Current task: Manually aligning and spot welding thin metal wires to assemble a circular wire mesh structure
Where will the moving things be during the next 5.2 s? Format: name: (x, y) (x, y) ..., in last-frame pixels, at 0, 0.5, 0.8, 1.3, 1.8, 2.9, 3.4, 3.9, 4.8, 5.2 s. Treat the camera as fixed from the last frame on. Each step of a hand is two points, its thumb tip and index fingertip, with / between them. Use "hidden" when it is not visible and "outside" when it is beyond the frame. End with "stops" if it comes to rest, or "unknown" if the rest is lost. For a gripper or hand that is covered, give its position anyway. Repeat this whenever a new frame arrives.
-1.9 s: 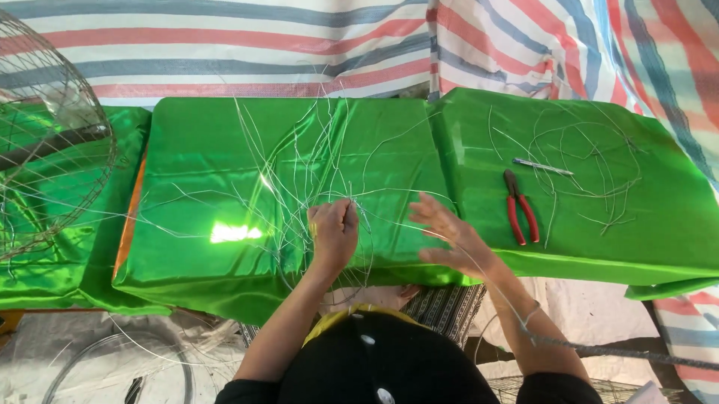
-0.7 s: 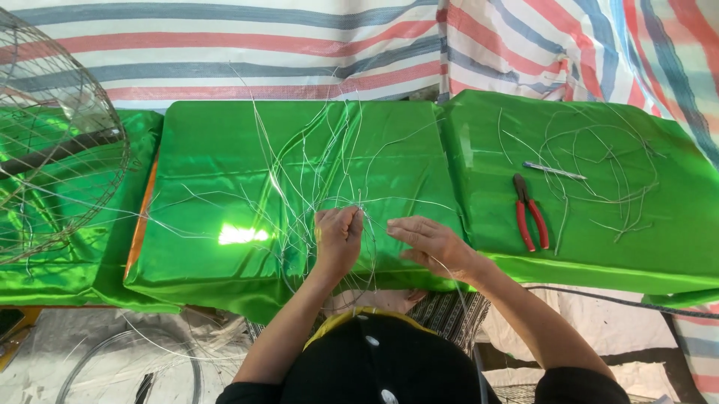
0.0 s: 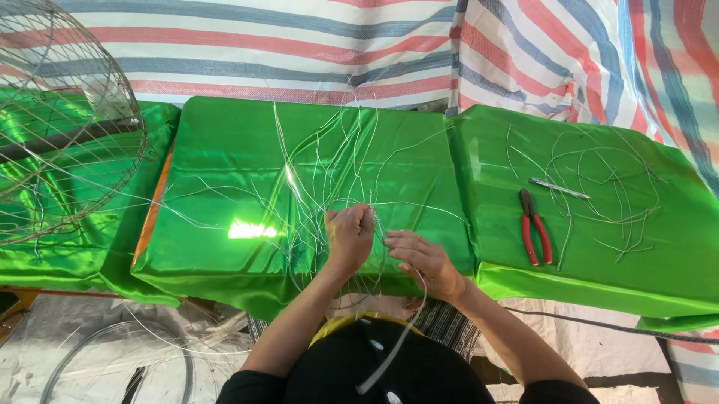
left hand: (370, 211)/(369, 221) (372, 214)/(370, 223) (372, 232)/(377, 218) (377, 232)/(382, 220) (385, 234)/(383, 224) (386, 236)/(381, 242) (375, 224)/(379, 228) (367, 225)/(369, 224) (359, 241)/(373, 255) (361, 232)/(371, 250)
right hand: (395, 264)/(386, 253) (394, 233)/(390, 240) (399, 221)/(396, 232) (395, 228)/(396, 242) (382, 235)/(383, 247) (311, 208)/(332, 217) (378, 247)/(376, 220) (371, 247)/(368, 225) (372, 244)/(372, 240) (370, 243)/(369, 237)

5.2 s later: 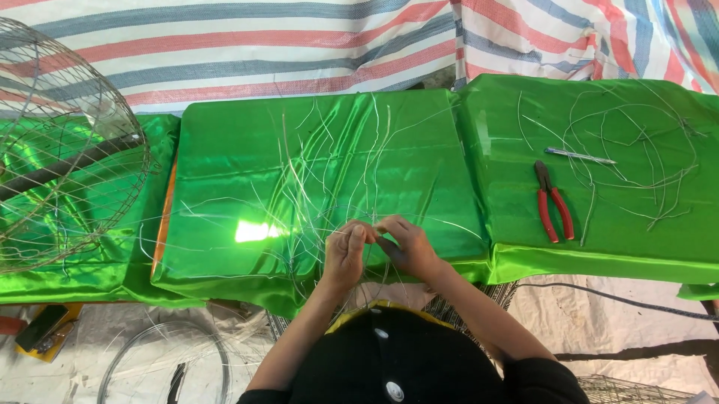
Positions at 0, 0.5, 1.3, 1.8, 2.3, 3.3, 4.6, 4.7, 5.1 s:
unfinished circular wire mesh with long loose strands: (339, 227) (339, 225) (336, 212) (337, 211) (340, 215) (349, 233) (343, 227) (340, 228) (373, 212)
left hand: (360, 227)/(373, 243) (360, 235)/(378, 244) (378, 225)/(372, 245) (367, 223)/(373, 246) (317, 276)/(310, 273) (221, 352)/(226, 349) (196, 396)/outside outside (120, 330)/(115, 328)
right hand: (374, 235)/(373, 229) (375, 213)/(372, 218) (370, 188)/(368, 196) (375, 185)/(373, 191) (380, 182)/(378, 192) (387, 179)/(384, 184) (374, 190)/(371, 194) (374, 191)/(373, 195) (414, 167)/(413, 172)

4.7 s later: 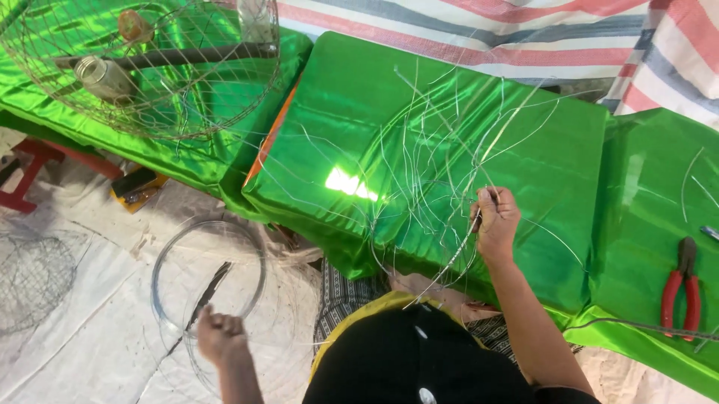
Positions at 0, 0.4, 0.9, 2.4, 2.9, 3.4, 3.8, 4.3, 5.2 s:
unfinished circular wire mesh with long loose strands: (429, 215) (473, 215) (518, 215) (508, 202) (502, 198) (504, 195) (507, 197) (500, 194) (496, 193)
left hand: (211, 311)/(208, 308) (213, 226)/(209, 223) (325, 106)/(324, 81) (558, 256)/(587, 211) (563, 238)/(562, 223) (561, 229)/(544, 224) (560, 229)/(535, 224) (551, 231)/(533, 224) (543, 230)/(521, 233)
right hand: (483, 193)/(480, 197) (543, 187)/(540, 193) (628, 192)/(624, 195) (581, 201)/(575, 208) (566, 199)/(562, 208) (569, 198)/(558, 207) (582, 196)/(565, 207) (584, 190)/(567, 201) (612, 168)/(597, 179)

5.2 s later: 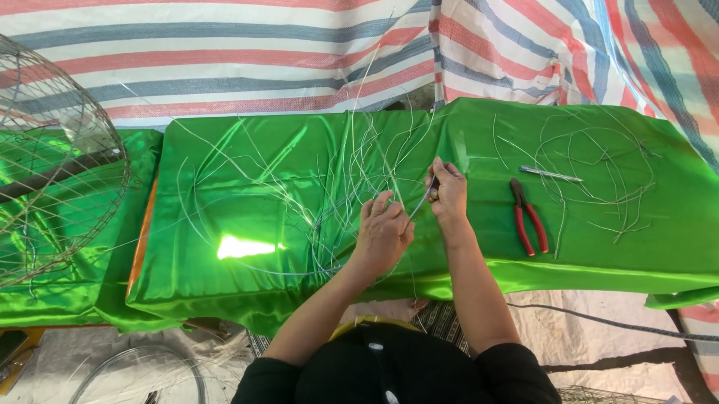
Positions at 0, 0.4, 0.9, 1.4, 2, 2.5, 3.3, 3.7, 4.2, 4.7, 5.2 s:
unfinished circular wire mesh with long loose strands: (368, 208) (360, 213) (361, 220) stops
left hand: (412, 222)/(399, 231) (413, 219)/(399, 223) (394, 206)/(395, 200) (387, 208)/(396, 201) (407, 229)/(410, 228) (388, 210)/(395, 225) (387, 207)/(386, 230) (379, 210)/(389, 229) (375, 202)/(379, 231) (362, 195)/(378, 211) (364, 184)/(372, 204)
right hand: (436, 157)/(432, 168) (417, 181)/(414, 188) (403, 208)/(401, 211) (400, 213)/(396, 214) (402, 207)/(400, 213) (404, 205)/(399, 213) (394, 217)/(394, 223) (391, 210)/(391, 222) (392, 207)/(390, 224) (390, 212)/(389, 222) (388, 212)/(385, 219)

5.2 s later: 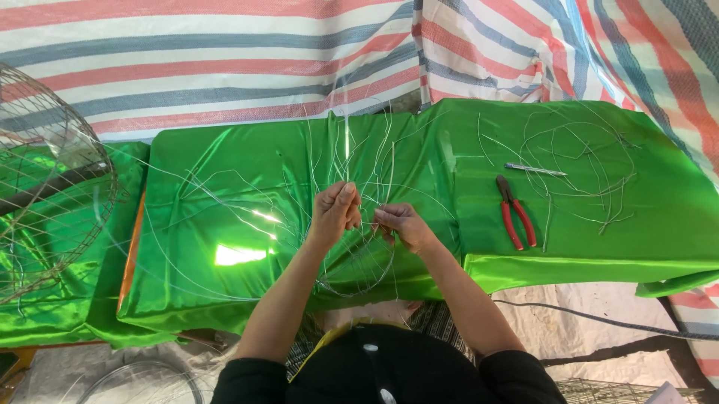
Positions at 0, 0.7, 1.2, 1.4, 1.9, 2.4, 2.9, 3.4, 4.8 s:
unfinished circular wire mesh with long loose strands: (348, 224) (347, 219) (346, 217) (346, 217) (349, 212) (345, 211) (341, 183) (327, 194) (324, 199)
left hand: (349, 186)/(358, 206) (303, 170)/(313, 187) (297, 173)/(315, 192) (297, 175)/(314, 199) (328, 208)/(317, 190) (314, 311)/(315, 286) (258, 274)/(235, 272) (258, 281)/(245, 279) (340, 194)/(345, 195)
right hand: (375, 213)/(372, 220) (380, 210)/(380, 216) (380, 212)/(374, 211) (379, 214)/(380, 217) (384, 205)/(379, 209) (388, 189)/(386, 195) (391, 148)/(389, 153) (380, 178)/(378, 180) (358, 200)/(348, 197)

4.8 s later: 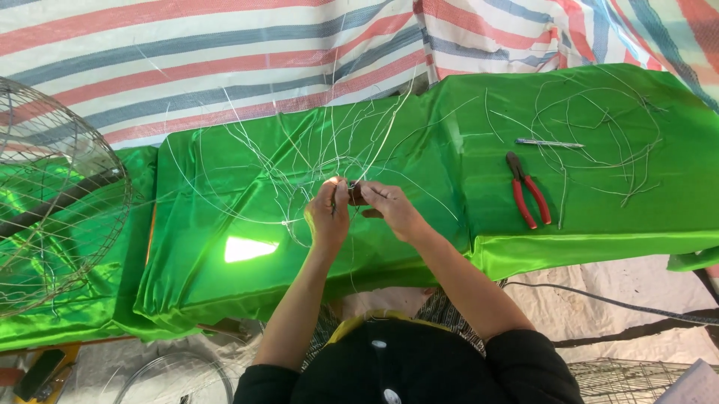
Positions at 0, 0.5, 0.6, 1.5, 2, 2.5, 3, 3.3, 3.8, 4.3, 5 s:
unfinished circular wire mesh with long loose strands: (326, 189) (315, 180) (312, 177) (274, 151) (286, 159) (281, 166) (284, 171) (273, 166) (264, 164) (278, 165) (292, 180)
left hand: (341, 183)/(347, 184) (328, 171)/(337, 185) (324, 167)/(336, 183) (249, 126)/(265, 134) (272, 154)/(286, 159) (266, 159)/(280, 163) (267, 172)/(281, 174) (246, 169)/(262, 169) (237, 168)/(252, 170) (268, 160)/(279, 160) (308, 177)/(302, 193)
right hand: (360, 188)/(350, 185) (357, 260)/(355, 247) (351, 268)/(350, 256) (361, 229)/(357, 229) (388, 215)/(386, 208) (351, 174)/(340, 168) (330, 178)/(327, 183) (334, 191)/(327, 194) (344, 211)/(339, 212) (382, 209)/(381, 201) (388, 230)/(385, 221)

